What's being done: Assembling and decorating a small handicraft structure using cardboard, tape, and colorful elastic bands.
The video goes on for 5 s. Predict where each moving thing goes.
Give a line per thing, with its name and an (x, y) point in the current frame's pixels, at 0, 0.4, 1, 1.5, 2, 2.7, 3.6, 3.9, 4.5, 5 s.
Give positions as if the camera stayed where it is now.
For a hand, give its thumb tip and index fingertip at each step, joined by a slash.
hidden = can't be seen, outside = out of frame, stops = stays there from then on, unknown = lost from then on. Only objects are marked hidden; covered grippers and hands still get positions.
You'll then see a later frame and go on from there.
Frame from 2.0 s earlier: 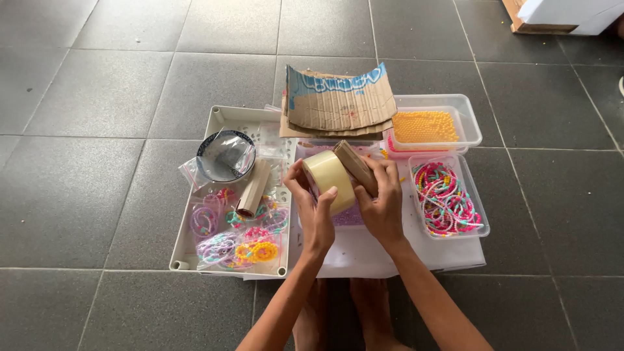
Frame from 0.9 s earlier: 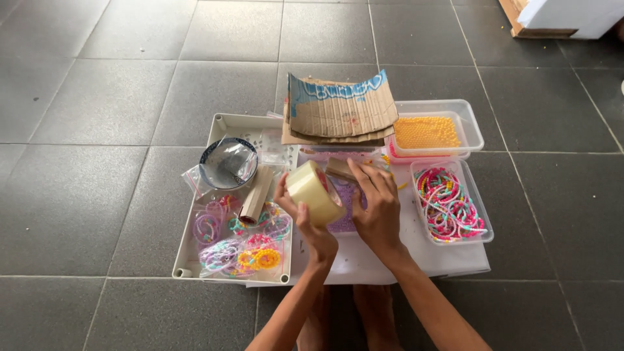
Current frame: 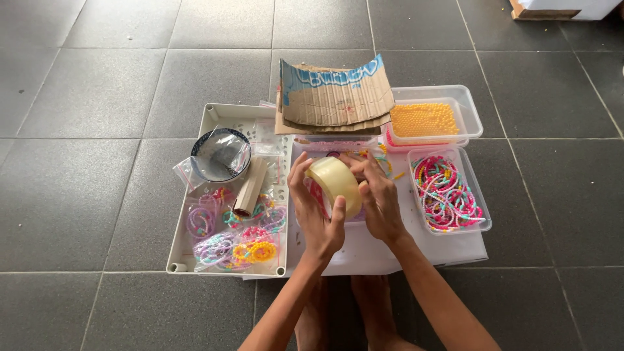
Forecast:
roll of clear packing tape: (333, 188) (333, 190) (337, 184) (340, 182) (339, 186) (337, 186) (341, 181) (341, 181) (345, 183) (346, 182)
left hand: (345, 198)/(311, 160) (323, 191)/(304, 154) (327, 175)/(318, 160) (308, 180)/(316, 155) (310, 194)/(317, 150) (308, 196)/(311, 162) (304, 179)/(313, 161) (313, 183)/(314, 158) (308, 180)/(313, 160) (307, 181)/(314, 161)
right hand: (366, 186)/(343, 177) (353, 196)/(337, 163) (357, 199)/(352, 175) (346, 181)/(353, 159) (349, 189)/(351, 167) (344, 183)/(364, 170) (366, 177)/(353, 163) (367, 174)/(359, 147) (363, 177)/(356, 149) (358, 169)/(358, 147)

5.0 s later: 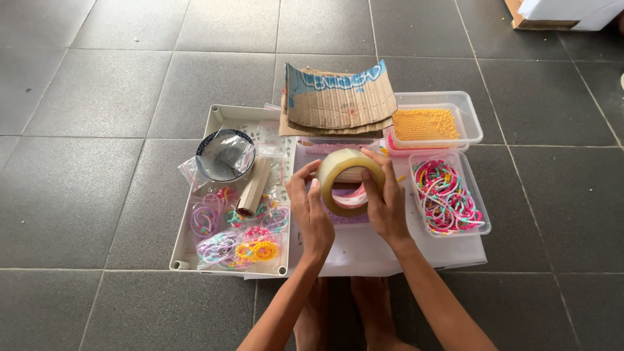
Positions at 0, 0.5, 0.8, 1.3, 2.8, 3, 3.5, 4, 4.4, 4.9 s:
roll of clear packing tape: (351, 182) (350, 185) (349, 194) (349, 189) (346, 190) stops
left hand: (313, 181)/(320, 162) (314, 180)/(328, 169) (315, 180)/(329, 171) (320, 186)/(329, 170) (314, 204)/(304, 165) (317, 199)/(309, 166) (314, 189)/(326, 166) (324, 186)/(322, 167) (334, 185)/(327, 163) (324, 186)/(331, 162)
right hand: (363, 169)/(363, 149) (364, 172)/(362, 158) (358, 180)/(360, 162) (353, 181)/(359, 159) (372, 170)/(357, 154) (374, 169)/(358, 155) (381, 169)/(360, 159) (368, 179)/(351, 162) (373, 175)/(352, 161) (373, 169)/(359, 165)

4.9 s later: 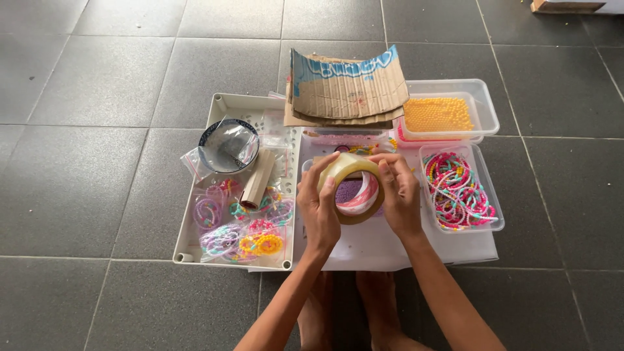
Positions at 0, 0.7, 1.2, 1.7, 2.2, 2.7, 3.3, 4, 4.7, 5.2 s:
left hand: (329, 180)/(337, 156) (318, 178)/(335, 153) (323, 179)/(337, 153) (337, 178)/(341, 153) (330, 182)/(341, 154) (344, 180)/(340, 153) (332, 178)/(331, 154) (325, 177)/(336, 159) stops
right hand: (380, 163)/(366, 158) (375, 165)/(375, 167) (365, 169)/(358, 156) (374, 166)/(362, 158) (374, 166)/(362, 157) (379, 164)/(361, 157) (398, 165)/(362, 154) (390, 156)/(365, 165) (380, 154)/(367, 174) (368, 154)/(368, 182)

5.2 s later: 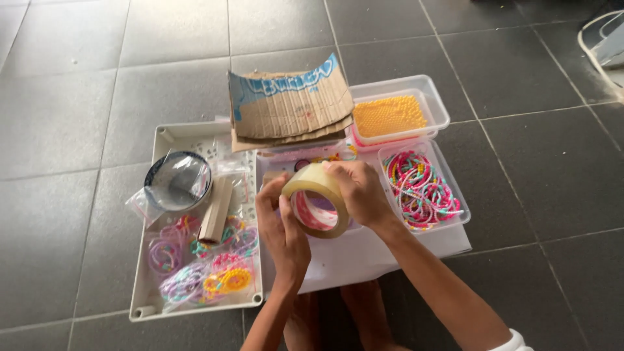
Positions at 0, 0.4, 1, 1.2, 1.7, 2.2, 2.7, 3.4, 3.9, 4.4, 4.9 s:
roll of clear packing tape: (316, 200) (314, 198) (312, 202) (310, 202) (317, 206) (311, 210) (310, 212) (307, 207) (324, 206) stops
left hand: (282, 195)/(286, 178) (300, 200)/(291, 173) (308, 210)/(290, 172) (314, 215)/(288, 170) (334, 232)/(303, 178) (315, 227)/(297, 177) (289, 211)/(300, 175) (306, 225)/(295, 171) (350, 228)/(307, 173) (351, 228)/(312, 175) (353, 227)/(315, 174)
right hand: (326, 166)/(331, 195) (320, 173)/(316, 194) (323, 196)/(317, 209) (324, 196)/(328, 217) (328, 211)/(319, 215) (328, 207)/(323, 221) (322, 214)/(318, 223) (322, 213)/(320, 214) (336, 200)/(322, 212) (337, 192)/(328, 206) (348, 202)/(319, 188)

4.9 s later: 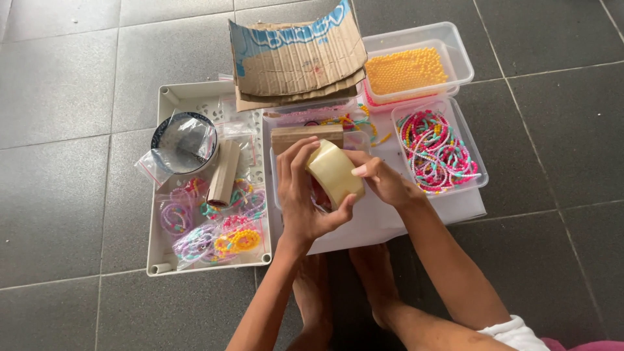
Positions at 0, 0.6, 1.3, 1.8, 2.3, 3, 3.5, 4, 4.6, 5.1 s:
roll of clear packing tape: (333, 175) (332, 174) (331, 174) (332, 172) (329, 172) (324, 173) (324, 173) stops
left hand: (360, 197)/(320, 142) (357, 196)/(318, 143) (356, 194)/(316, 140) (356, 191)/(314, 140) (355, 194)/(312, 141) (348, 194)/(310, 142) (343, 194)/(306, 142) stops
right hand: (356, 172)/(326, 158) (356, 169)/(321, 155) (348, 161)/(332, 168) (347, 156)/(342, 168) (344, 159)/(337, 169) (335, 157)/(337, 175) (349, 134)/(339, 154) (340, 164)/(329, 157) (325, 155)/(327, 151) (331, 133)/(327, 150)

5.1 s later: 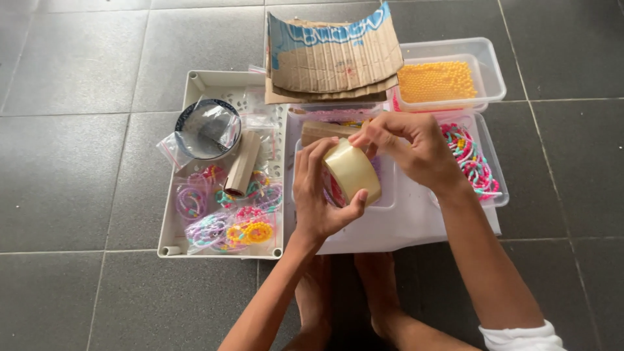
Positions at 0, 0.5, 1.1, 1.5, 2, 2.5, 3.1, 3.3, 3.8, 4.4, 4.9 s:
left hand: (371, 196)/(338, 138) (371, 197)/(338, 138) (371, 199)/(339, 138) (371, 199)/(339, 138) (368, 198)/(336, 139) (365, 193)/(330, 136) (368, 194)/(331, 138) (368, 193)/(330, 138) (369, 190)/(331, 137) (370, 189)/(332, 138) (362, 181)/(328, 139)
right hand: (367, 131)/(361, 147) (364, 156)/(358, 144) (377, 154)/(361, 146) (371, 169)/(367, 162) (365, 170)/(360, 162) (361, 173)/(353, 152) (362, 178)/(355, 158) (367, 176)/(354, 153) (363, 177)/(352, 155) (365, 174)/(352, 154) (371, 169)/(349, 150)

